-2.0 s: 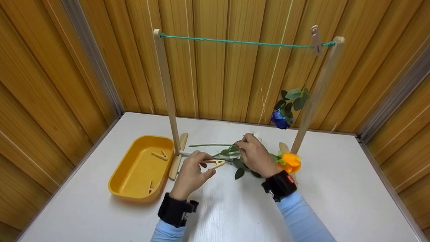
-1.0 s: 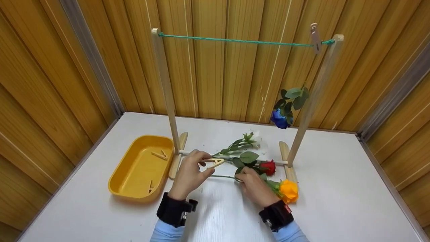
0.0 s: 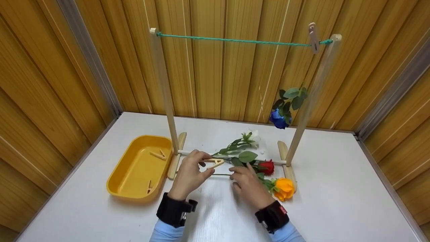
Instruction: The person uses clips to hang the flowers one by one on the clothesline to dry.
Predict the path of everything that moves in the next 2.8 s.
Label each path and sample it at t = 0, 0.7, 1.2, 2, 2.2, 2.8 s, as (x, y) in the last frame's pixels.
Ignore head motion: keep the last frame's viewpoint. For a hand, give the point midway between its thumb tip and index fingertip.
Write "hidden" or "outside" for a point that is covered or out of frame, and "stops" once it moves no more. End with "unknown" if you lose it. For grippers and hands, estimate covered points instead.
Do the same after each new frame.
orange rose: (265, 183) (263, 182) (264, 183) (275, 178) (276, 178) hidden
left hand: (217, 167) (217, 168) (217, 166) (213, 158) (213, 158) unknown
right hand: (235, 184) (231, 185) (232, 183) (246, 163) (248, 160) unknown

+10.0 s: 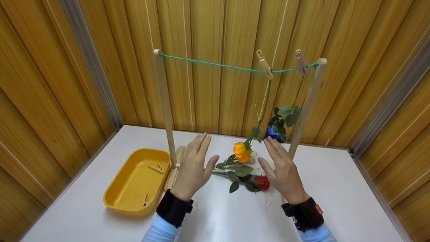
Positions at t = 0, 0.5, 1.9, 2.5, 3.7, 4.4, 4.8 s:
beige clothespin: (145, 200) (145, 200) (145, 200) hidden hidden (166, 166) (184, 160)
left hand: (217, 148) (211, 168) (185, 172) (171, 181) (151, 200) (170, 173) (190, 166)
right hand: (266, 152) (255, 165) (215, 174) (199, 173) (175, 183) (184, 179) (192, 173)

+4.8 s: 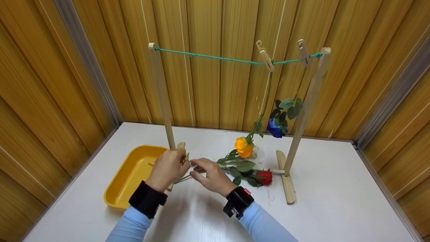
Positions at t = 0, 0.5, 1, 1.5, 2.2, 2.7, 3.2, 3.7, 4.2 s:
beige clothespin: (184, 157) (204, 159) (213, 170) (216, 177) (217, 179) (213, 176) (212, 174) (212, 174) hidden
left hand: (190, 163) (210, 163) (216, 172) (218, 177) (218, 183) (215, 180) stops
right hand: (193, 170) (208, 166) (219, 175) (223, 181) (225, 182) (225, 174) (219, 164) (220, 169) unknown

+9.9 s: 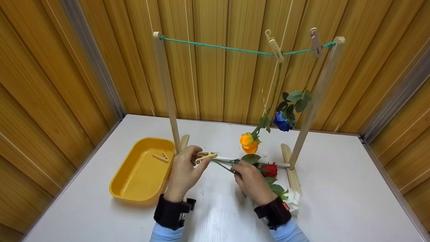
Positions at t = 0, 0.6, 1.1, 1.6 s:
white rose: (263, 186) (254, 173) (251, 168) hidden
beige clothespin: (207, 157) (207, 151) (209, 132) hidden
left hand: (211, 157) (210, 151) (214, 131) unknown
right hand: (236, 175) (240, 159) (243, 149) unknown

